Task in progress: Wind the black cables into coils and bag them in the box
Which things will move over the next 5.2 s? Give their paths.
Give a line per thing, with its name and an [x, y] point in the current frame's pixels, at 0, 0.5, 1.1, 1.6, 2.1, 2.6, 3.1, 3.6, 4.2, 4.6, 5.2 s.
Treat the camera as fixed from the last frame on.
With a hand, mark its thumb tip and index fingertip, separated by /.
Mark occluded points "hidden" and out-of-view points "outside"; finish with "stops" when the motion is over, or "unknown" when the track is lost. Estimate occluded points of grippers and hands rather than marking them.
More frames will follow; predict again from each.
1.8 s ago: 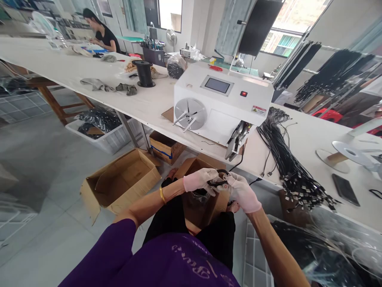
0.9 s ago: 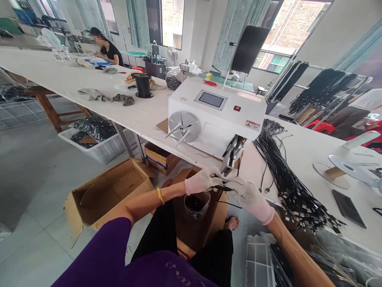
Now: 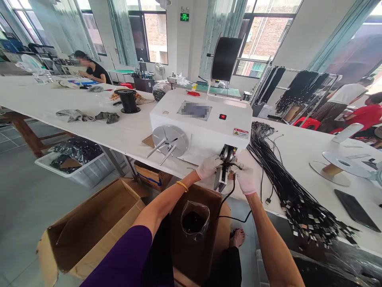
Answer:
black cable: [227, 163] [227, 162] [225, 169] [204, 229] [194, 254] hidden hidden hidden hidden hidden hidden
black cable: hidden hidden hidden hidden hidden [259, 180] [241, 210] [222, 265] [188, 236] [183, 214] [205, 244]
left hand: [220, 165]/[223, 167] [218, 165]/[222, 166] [220, 171]/[224, 169] [206, 216]/[211, 230] [203, 240]/[199, 245] [226, 224]/[223, 230] outside unknown
right hand: [231, 166]/[230, 165] [230, 165]/[229, 164] [233, 166]/[233, 167] [208, 218]/[203, 206] [236, 242]/[233, 234] [256, 207]/[257, 213] [232, 251]/[224, 244] [189, 248]/[188, 250] [196, 252]/[195, 254] [196, 250]/[194, 249] [202, 237]/[203, 235]

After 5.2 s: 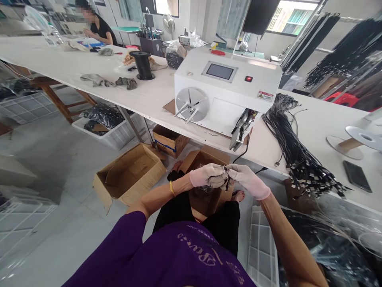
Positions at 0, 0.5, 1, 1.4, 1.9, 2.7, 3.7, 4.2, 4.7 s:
black cable: [227, 175] [231, 170] [233, 158] [239, 144] [244, 130] [244, 132] [209, 191] hidden hidden
left hand: [227, 171]/[225, 178] [233, 170]/[230, 173] [236, 155]/[231, 160] [237, 145]/[237, 142] [238, 131]/[240, 131] [238, 135]/[241, 132] [213, 183]/[211, 187] [238, 181]/[235, 185] [257, 186]/[254, 191]
right hand: [225, 171]/[223, 173] [236, 164]/[237, 169] [244, 157]/[234, 157] [245, 147]/[239, 147] [251, 131]/[246, 129] [253, 128]/[252, 131] [247, 192]/[244, 189] [277, 166]/[278, 169] [278, 162]/[279, 165]

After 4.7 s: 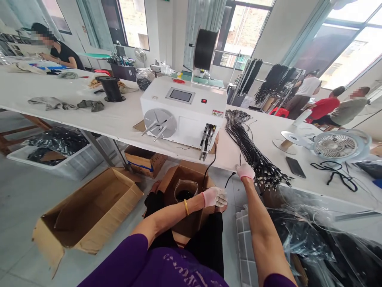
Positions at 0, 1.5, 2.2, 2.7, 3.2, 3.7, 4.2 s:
black cable: [240, 153] [176, 191] [173, 174] [186, 177] [199, 171] [198, 168] [208, 142]
left hand: [226, 189]/[226, 194] [173, 187]/[177, 190] [167, 166]/[175, 163] [189, 176]/[185, 182] [197, 169]/[196, 174] [199, 164]/[197, 170] [205, 140]/[205, 141]
right hand: [239, 164]/[242, 166] [178, 194]/[180, 200] [184, 195]/[181, 194] [189, 176]/[187, 173] [203, 168]/[204, 170] [206, 168]/[201, 166] [211, 143]/[209, 143]

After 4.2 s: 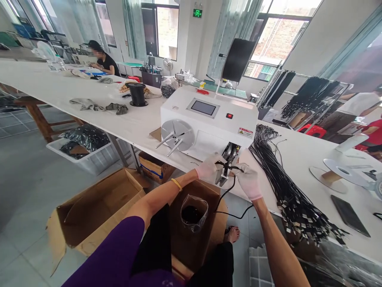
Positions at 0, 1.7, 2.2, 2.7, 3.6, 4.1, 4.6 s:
black cable: [229, 167] [193, 271] [198, 229] hidden hidden hidden hidden
black cable: hidden hidden hidden hidden [206, 220] [183, 208] [194, 192]
left hand: [226, 164]/[226, 165] [205, 257]/[201, 261] [207, 223]/[204, 226] [228, 213]/[225, 213] unknown
right hand: [233, 168]/[229, 167] [207, 255]/[205, 242] [272, 198]/[271, 200] unknown

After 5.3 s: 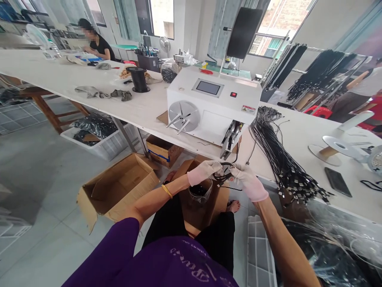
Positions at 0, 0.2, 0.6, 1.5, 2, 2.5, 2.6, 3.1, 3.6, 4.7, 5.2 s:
black cable: [224, 171] [226, 164] [226, 161] [234, 138] [234, 139] [230, 150] [221, 165] [200, 217] hidden hidden hidden
black cable: [254, 142] [254, 142] [254, 142] [254, 142] [254, 142] [254, 142] [254, 142] [254, 142] [254, 144] [213, 189] [199, 173]
left hand: [225, 165]/[220, 172] [229, 164]/[224, 168] [232, 158]/[226, 163] [227, 140]/[229, 142] [227, 139]/[229, 140] [224, 148]/[225, 150] [217, 153]/[222, 162] [208, 211]/[206, 211] [214, 186]/[213, 190] unknown
right hand: [229, 168]/[229, 172] [230, 164]/[229, 165] [232, 161]/[229, 154] [237, 138]/[236, 139] [236, 139]/[236, 139] [237, 147]/[236, 145] [228, 161]/[225, 156] [214, 209]/[212, 205] [246, 161]/[249, 165] [216, 184]/[212, 187] [207, 189]/[205, 195]

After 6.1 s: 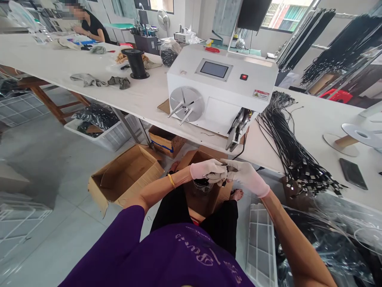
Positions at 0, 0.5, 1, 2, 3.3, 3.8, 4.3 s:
black cable: [226, 170] [237, 160] [237, 155] [243, 125] [211, 209] [212, 179] hidden
left hand: [228, 170]/[222, 178] [239, 159]/[236, 162] [239, 158]/[233, 161] [231, 130]/[237, 131] [213, 206]/[216, 213] [217, 178]/[213, 180] [233, 179]/[229, 180]
right hand: [224, 174]/[219, 164] [240, 160]/[239, 160] [240, 157]/[233, 155] [244, 128]/[243, 130] [217, 200]/[213, 196] [273, 177]/[271, 176] [285, 160]/[285, 163]

